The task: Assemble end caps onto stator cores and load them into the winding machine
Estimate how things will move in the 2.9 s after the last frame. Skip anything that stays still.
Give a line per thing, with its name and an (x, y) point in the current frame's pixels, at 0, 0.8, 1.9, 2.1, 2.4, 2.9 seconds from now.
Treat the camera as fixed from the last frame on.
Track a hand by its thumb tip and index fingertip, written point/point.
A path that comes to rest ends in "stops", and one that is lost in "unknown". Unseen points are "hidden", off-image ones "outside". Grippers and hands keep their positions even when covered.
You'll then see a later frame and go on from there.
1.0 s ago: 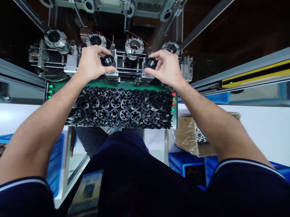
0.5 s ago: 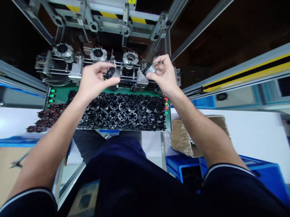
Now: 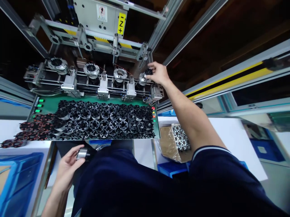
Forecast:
stator core with black end caps: (83, 154) (83, 143) (123, 72) (121, 76) stops
stator core with black end caps: (149, 72) (143, 79) stops
left hand: (87, 157)/(83, 146) (83, 147)/(83, 139) (46, 160)/(59, 155) (7, 128)/(20, 124) (58, 76)/(54, 66) (62, 67)/(61, 63)
right hand: (143, 77)/(147, 67) (143, 92)/(146, 74) (122, 79)/(120, 70) (121, 78)/(121, 69) (115, 89)/(121, 67) (116, 91)/(121, 70)

